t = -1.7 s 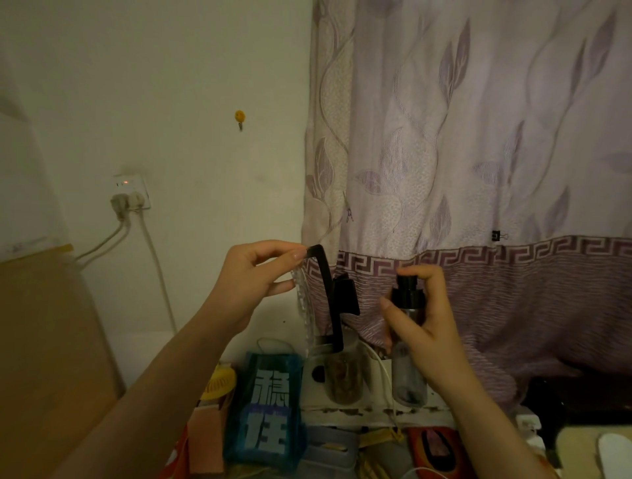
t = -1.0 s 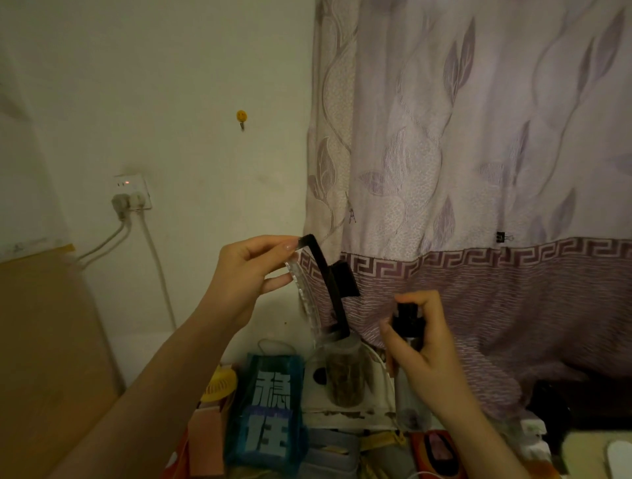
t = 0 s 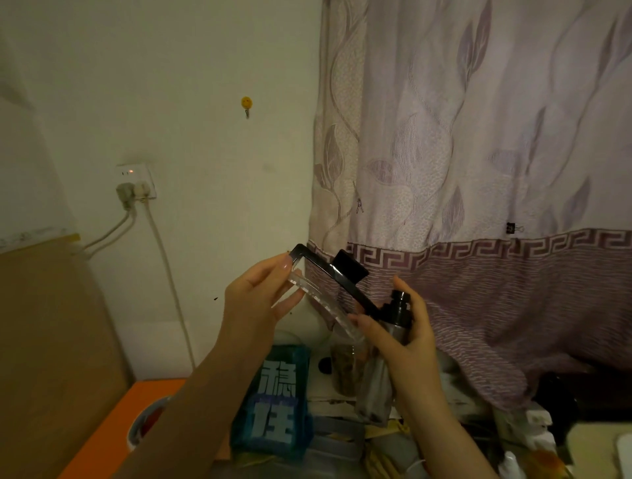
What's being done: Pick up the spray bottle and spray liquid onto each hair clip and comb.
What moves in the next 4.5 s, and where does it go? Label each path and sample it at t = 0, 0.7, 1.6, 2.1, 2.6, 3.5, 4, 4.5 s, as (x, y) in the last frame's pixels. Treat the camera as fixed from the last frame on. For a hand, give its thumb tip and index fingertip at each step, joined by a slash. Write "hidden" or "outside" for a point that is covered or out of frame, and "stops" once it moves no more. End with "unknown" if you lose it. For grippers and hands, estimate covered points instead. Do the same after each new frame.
black and clear hair claw clip: (334, 288) (341, 308) (337, 340) (337, 315) (332, 300) (331, 357) (325, 411) outside
clear spray bottle with black pump: (385, 356) (406, 353) (410, 345) (421, 335) (408, 354) (388, 407) (378, 456) outside
left hand: (286, 262)/(295, 256) (324, 296)/(322, 243) (329, 313)/(346, 293) (314, 290)/(328, 283) (301, 281)/(312, 275) (302, 340)/(308, 335) (295, 395)/(299, 391) (281, 477)/(286, 466)
right hand: (358, 322)/(389, 276) (377, 322)/(394, 276) (371, 322)/(384, 269) (393, 301)/(422, 248) (377, 307)/(392, 293) (350, 383)/(378, 314) (341, 429)/(350, 367) outside/(326, 437)

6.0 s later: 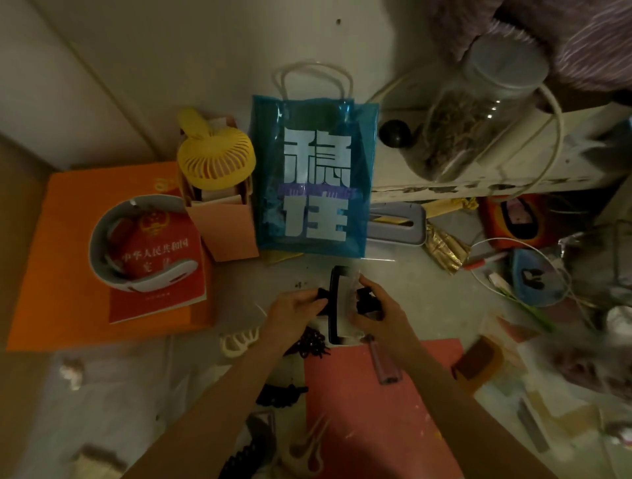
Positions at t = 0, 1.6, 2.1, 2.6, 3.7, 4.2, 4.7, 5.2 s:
black and clear hair claw clip: (341, 304) (324, 299) (316, 311) stops
clear spray bottle with black pump: (378, 338) (439, 406) (550, 426) (579, 433) (568, 443) (595, 452) outside outside
brown wooden comb: (472, 369) (472, 369) (472, 369) (475, 376) (472, 373) (483, 376) (630, 384) outside
left hand: (325, 300)/(330, 290) (352, 335)/(345, 309) unknown
right hand: (351, 316)/(360, 275) (413, 363)/(435, 324) (518, 384)/(531, 345) (542, 395)/(539, 360) (535, 405)/(535, 371) (559, 410)/(559, 373) outside unknown

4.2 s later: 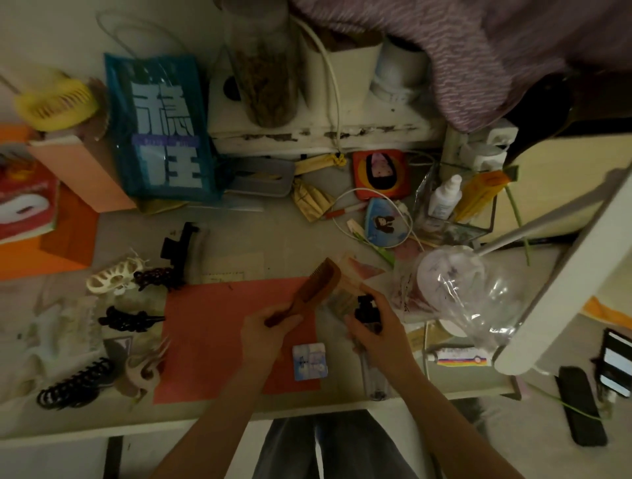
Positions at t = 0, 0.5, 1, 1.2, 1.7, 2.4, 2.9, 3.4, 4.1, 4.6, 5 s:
clear spray bottle with black pump: (371, 349) (378, 262) (405, 140) (440, 43) hidden hidden hidden hidden hidden hidden hidden
brown wooden comb: (305, 297) (292, 260) (284, 87) hidden hidden hidden hidden hidden hidden hidden hidden
left hand: (298, 315)/(294, 305) (289, 275)/(289, 254) (255, 186)/(237, 127) (215, 158)/(195, 41) unknown
right hand: (347, 315)/(360, 289) (343, 219)/(372, 163) (366, 33)/outside outside unknown

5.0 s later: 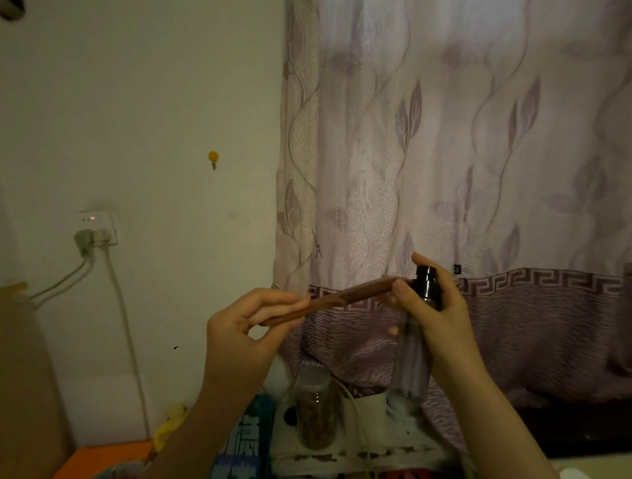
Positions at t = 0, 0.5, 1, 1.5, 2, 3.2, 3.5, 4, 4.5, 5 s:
clear spray bottle with black pump: (417, 334) (413, 329) (406, 341) (407, 342) (394, 339) (401, 345) (378, 353) (364, 369) (390, 374) (393, 398)
brown wooden comb: (334, 301) (332, 303) (320, 305) (312, 300) (311, 290) (322, 291) (326, 295) (329, 302) (318, 326) (308, 366)
left hand: (299, 320)/(299, 297) (301, 332)/(298, 292) (284, 328)/(282, 297) (279, 324)/(273, 290) (284, 310)/(276, 278) (295, 309)/(289, 280) (301, 314)/(292, 282) (303, 321)/(296, 291) (290, 347)/(282, 312) (274, 389)/(272, 363)
right hand: (392, 290)/(407, 253) (397, 295)/(410, 262) (388, 309)/(399, 268) (391, 305)/(394, 275) (377, 314)/(408, 275) (374, 310)/(388, 282) (348, 316)/(360, 299) (330, 333)/(342, 313) (358, 341)/(387, 289) (369, 365)/(383, 314)

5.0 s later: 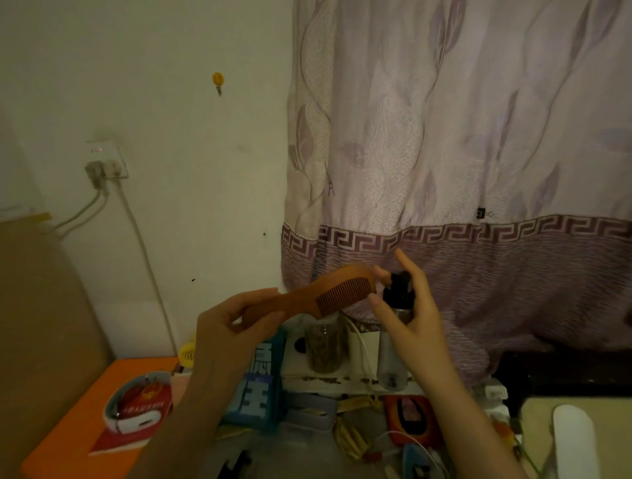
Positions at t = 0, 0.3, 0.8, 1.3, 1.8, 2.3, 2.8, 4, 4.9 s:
clear spray bottle with black pump: (396, 331) (387, 348) (366, 417) outside outside outside outside outside outside
brown wooden comb: (311, 296) (306, 319) (291, 392) outside outside outside outside outside outside
left hand: (277, 316)/(275, 292) (275, 336)/(272, 314) (264, 412)/(250, 393) outside outside outside outside outside outside
right hand: (373, 298)/(393, 250) (363, 319)/(380, 271) (337, 385)/(352, 338) (297, 473)/(310, 427) outside outside outside outside outside

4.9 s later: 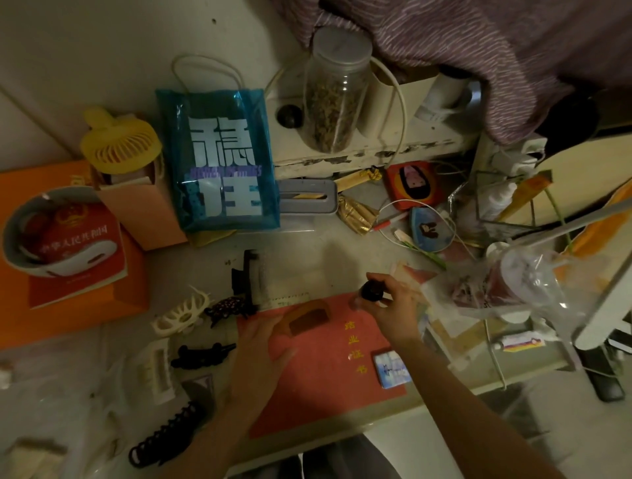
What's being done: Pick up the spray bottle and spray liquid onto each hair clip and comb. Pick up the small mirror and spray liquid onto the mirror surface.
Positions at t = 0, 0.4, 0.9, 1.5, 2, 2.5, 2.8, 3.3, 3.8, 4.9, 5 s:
small square blue and white compact mirror: (393, 368) (393, 368) (393, 368) (393, 368) (393, 367) (388, 358) (406, 344) (452, 342) (483, 327) (548, 366) (552, 374)
left hand: (295, 347)/(282, 313) (302, 343)/(290, 307) (337, 349)/(333, 306) (405, 382)/(366, 344) (409, 385)/(379, 348) (394, 380)/(373, 342) (419, 362)/(402, 340) (492, 380)/(463, 338) (502, 359)/(477, 326) (572, 447)/outside (555, 435)/outside
right hand: (354, 301)/(364, 276) (354, 300)/(367, 274) (381, 327)/(399, 299) (416, 379)/(412, 342) (420, 379)/(411, 338) (422, 375)/(415, 338) (425, 348)/(418, 323) (458, 340)/(415, 308) (505, 319)/(455, 291) (517, 294)/(458, 335) (527, 307)/(460, 343)

